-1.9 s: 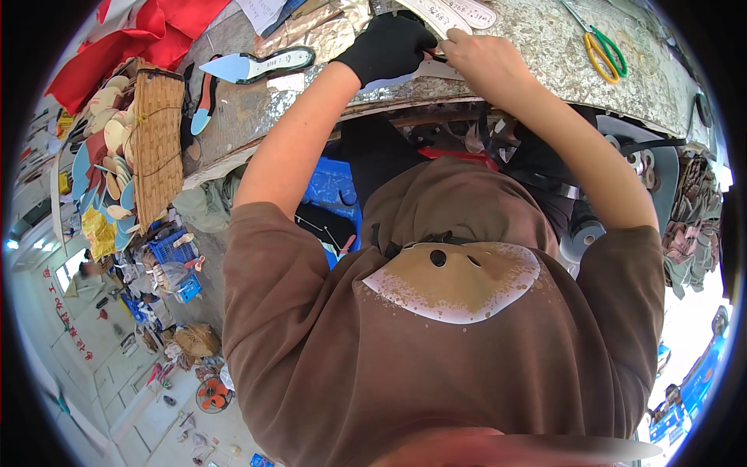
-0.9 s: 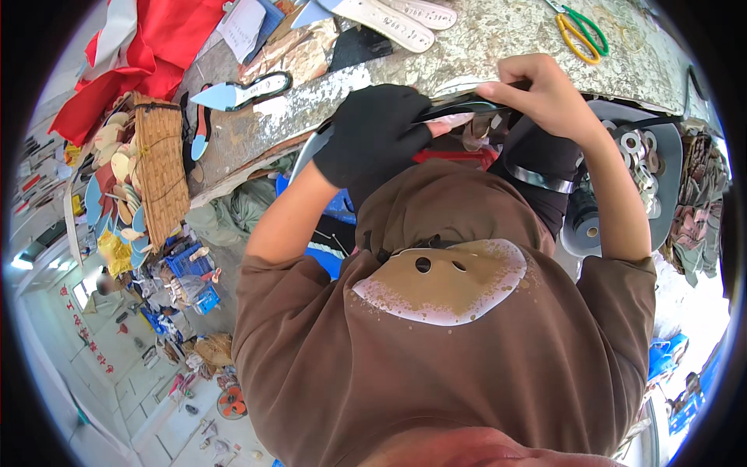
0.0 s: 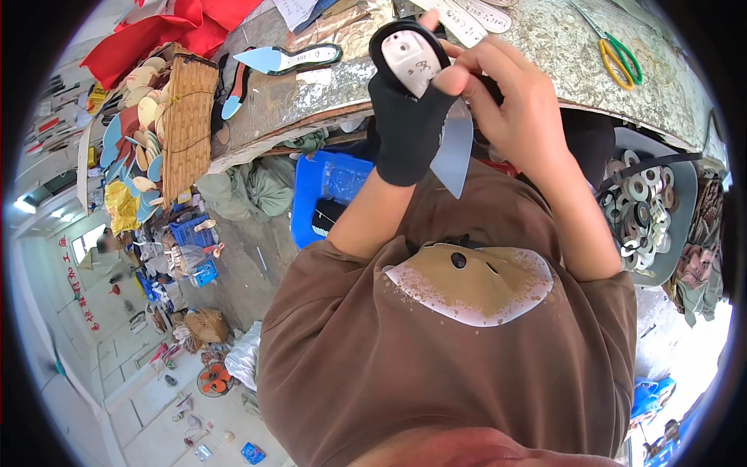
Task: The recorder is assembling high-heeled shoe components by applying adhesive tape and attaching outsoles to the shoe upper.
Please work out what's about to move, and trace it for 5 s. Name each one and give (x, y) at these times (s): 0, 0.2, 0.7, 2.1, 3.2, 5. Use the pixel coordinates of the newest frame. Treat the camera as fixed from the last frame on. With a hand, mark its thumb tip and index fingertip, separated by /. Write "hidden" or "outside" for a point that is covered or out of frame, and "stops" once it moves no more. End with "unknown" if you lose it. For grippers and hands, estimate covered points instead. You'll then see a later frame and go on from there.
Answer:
white insole with blue pointed toe: (441, 103) (445, 110) (442, 104) (424, 71) (481, 166) (281, 81)
scissors with green and yellow handles: (610, 48) (610, 48) (610, 48) (603, 43) (518, 168) (605, 57)
long black tape strip: (467, 72) (461, 90) (485, 106) (554, 155) (561, 156) (566, 185)
left hand: (444, 60)/(438, 40) (438, 48)/(447, 53) (472, 101)/(469, 85) (423, 38)/(442, 51) (492, 126)/(490, 120) (322, 65)/(295, 52)
right hand: (451, 79)/(460, 73) (460, 96)/(476, 91) (495, 94)/(486, 84) (626, 74)/(624, 51) (512, 178)/(509, 163) unknown

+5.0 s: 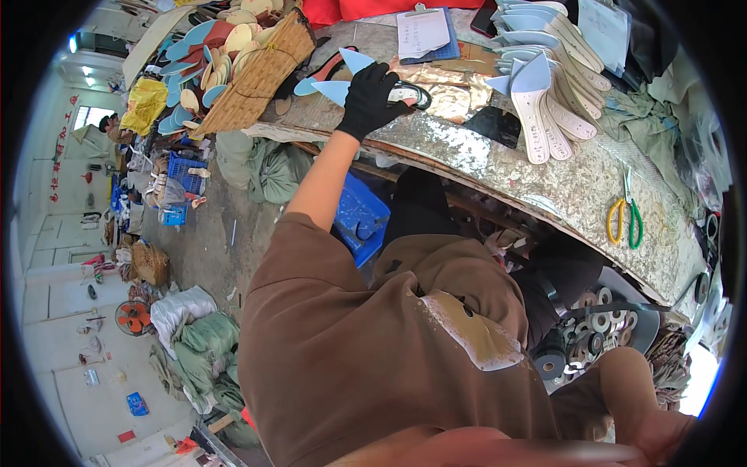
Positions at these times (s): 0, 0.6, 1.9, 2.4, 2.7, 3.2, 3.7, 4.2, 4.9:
white insole with blue pointed toe: (530, 110) (530, 110) (543, 152) (517, 162) stops
long black tape strip: (551, 294) (551, 294) hidden hidden (557, 287) (560, 283) (542, 300) (528, 276) (523, 214)
left hand: (411, 104)/(398, 79) (467, 151)/(463, 128) (499, 102)/(490, 101) (532, 273)/(538, 266) (522, 273)/(520, 268) (433, 213)/(429, 206) (415, 223)/(413, 216) (446, 235)/(448, 228) (496, 210)/(502, 199)

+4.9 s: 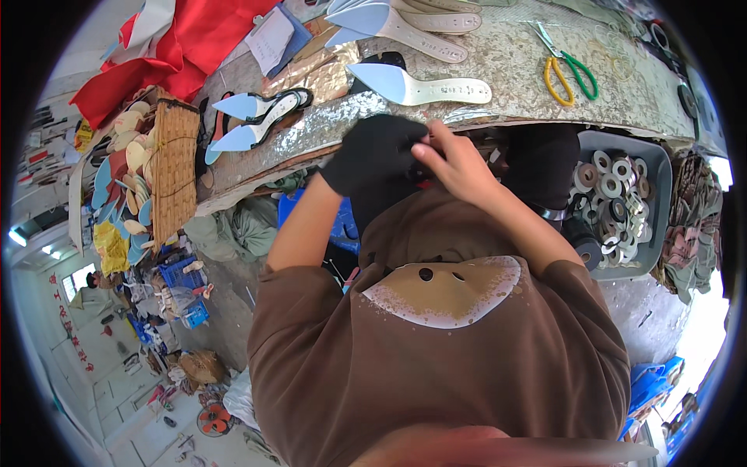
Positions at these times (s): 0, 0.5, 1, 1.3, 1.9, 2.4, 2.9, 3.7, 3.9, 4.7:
white insole with blue pointed toe: (420, 90) (423, 78) (435, 86) (439, 87) (443, 91) (441, 87) (461, 95) (464, 131) (448, 155) (414, 146)
long black tape strip: (427, 145) (490, 135) (477, 130) (477, 126) (481, 119) (484, 143) (470, 87) (496, 125) (493, 145) (443, 108)
left hand: (420, 152)/(421, 137) (397, 71)/(393, 63) (408, 80)/(408, 61) (418, 81)/(417, 68) (418, 79)/(414, 78) (436, 70)/(438, 69) (446, 83)/(455, 84) (486, 134)/(470, 120) (461, 164)/(443, 146) (402, 92)/(413, 90)
right hand: (417, 156)/(422, 140) (455, 91)/(450, 88) (426, 70)/(418, 66) (425, 67)/(421, 61) (441, 82)/(446, 79) (460, 79)/(462, 75) (485, 91)/(486, 87) (515, 115)/(542, 122) (516, 135)/(534, 149) (422, 114)/(427, 107)

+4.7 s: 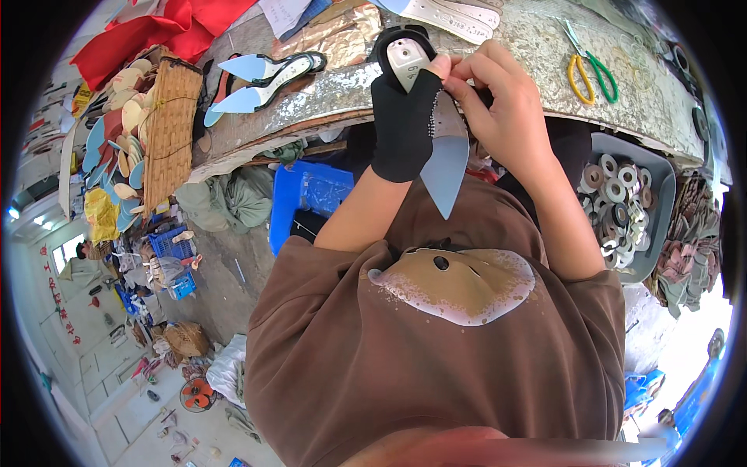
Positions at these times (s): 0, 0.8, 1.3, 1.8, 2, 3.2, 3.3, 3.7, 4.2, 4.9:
white insole with blue pointed toe: (439, 117) (436, 126) (453, 129) (448, 120) (446, 107) (486, 183) (487, 186) (441, 108) (447, 107) (372, 99)
scissors with green and yellow handles: (586, 64) (586, 64) (586, 64) (586, 64) (586, 64) (512, 178) (511, 178) (569, 92) (569, 75) (569, 75)
long black tape strip: (469, 84) (477, 129) (553, 188) (515, 183) (518, 170) (536, 167) (538, 167) (548, 181) stops
left hand: (438, 58)/(447, 58) (468, 117)/(464, 102) (501, 152)/(499, 115) (466, 127)/(471, 110) (468, 117)/(463, 107) (504, 155)/(511, 136) (502, 157)/(509, 138) (440, 78)/(445, 89) (444, 85)/(446, 97) (345, 86)/(374, 87)
right hand: (453, 84)/(460, 77) (499, 113)/(482, 112) (491, 123)/(493, 121) (592, 192)/(595, 202) (592, 144)/(598, 139) (500, 195)/(507, 166) (502, 193)/(506, 169) (574, 108)/(577, 92) (481, 109)/(483, 124) (419, 129)/(437, 129)

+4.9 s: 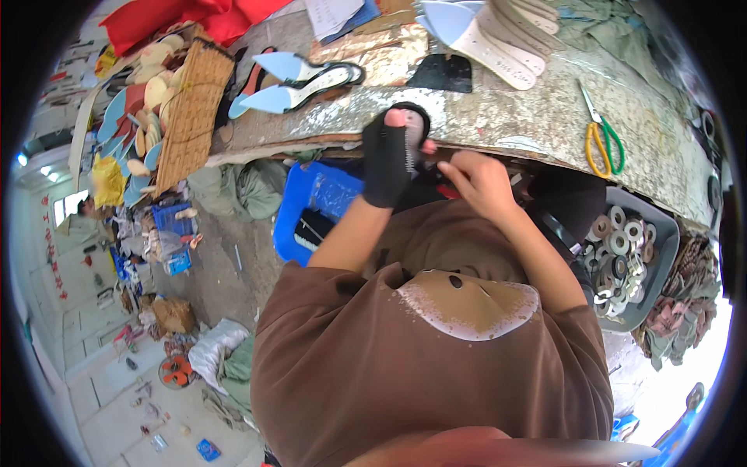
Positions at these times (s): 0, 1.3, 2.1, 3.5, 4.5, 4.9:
white insole with blue pointed toe: (409, 131) (314, 93) stops
white insole with blue pointed toe: (479, 43) (475, 116) (483, 123) (473, 122) (500, 118) (494, 117)
long black tape strip: (558, 231) (525, 217) (455, 180) (510, 142) (523, 138) (527, 139)
left hand: (384, 114)/(411, 118) (518, 231)/(528, 215) (431, 185)/(428, 178) (462, 99)/(464, 77) (481, 99)/(483, 84) (476, 107)/(476, 103)
right hand: (447, 165)/(463, 167) (491, 144)/(491, 117) (467, 189)/(482, 191) (509, 141)/(507, 148) (488, 89)/(488, 82) (503, 102)/(506, 99)

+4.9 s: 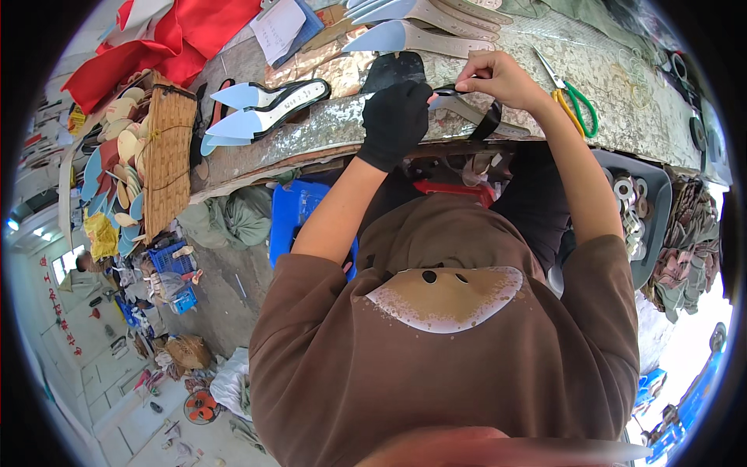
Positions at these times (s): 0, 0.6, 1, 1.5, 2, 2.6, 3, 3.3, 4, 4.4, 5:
white insole with blue pointed toe: (453, 104) (423, 93) (424, 97) (453, 106) (475, 119) (445, 170) (417, 164) (422, 154) (421, 161) (399, 181) (422, 162)
long black tape strip: (489, 119) (432, 81) (452, 90) (476, 102) (499, 115) (498, 158) (478, 133) (456, 141) (448, 160) (464, 166) (472, 156)
left hand: (431, 98)/(430, 94) (432, 80)/(426, 75) (435, 77)/(438, 74) (445, 91)/(447, 91) (476, 117)/(484, 107) (467, 183)/(446, 163) (429, 152)/(425, 143) (409, 124)/(407, 104) (410, 119)/(419, 122) (437, 166)/(433, 153) (463, 165)/(466, 148)
right hand: (459, 87)/(461, 83) (450, 94)/(450, 89) (440, 100)/(440, 92) (486, 113)/(481, 105) (513, 123)/(519, 118) (517, 155)/(538, 171) (496, 140)/(500, 128) (432, 131)/(440, 129) (449, 160)/(462, 158) (475, 152)/(458, 149) (456, 157)/(461, 157)

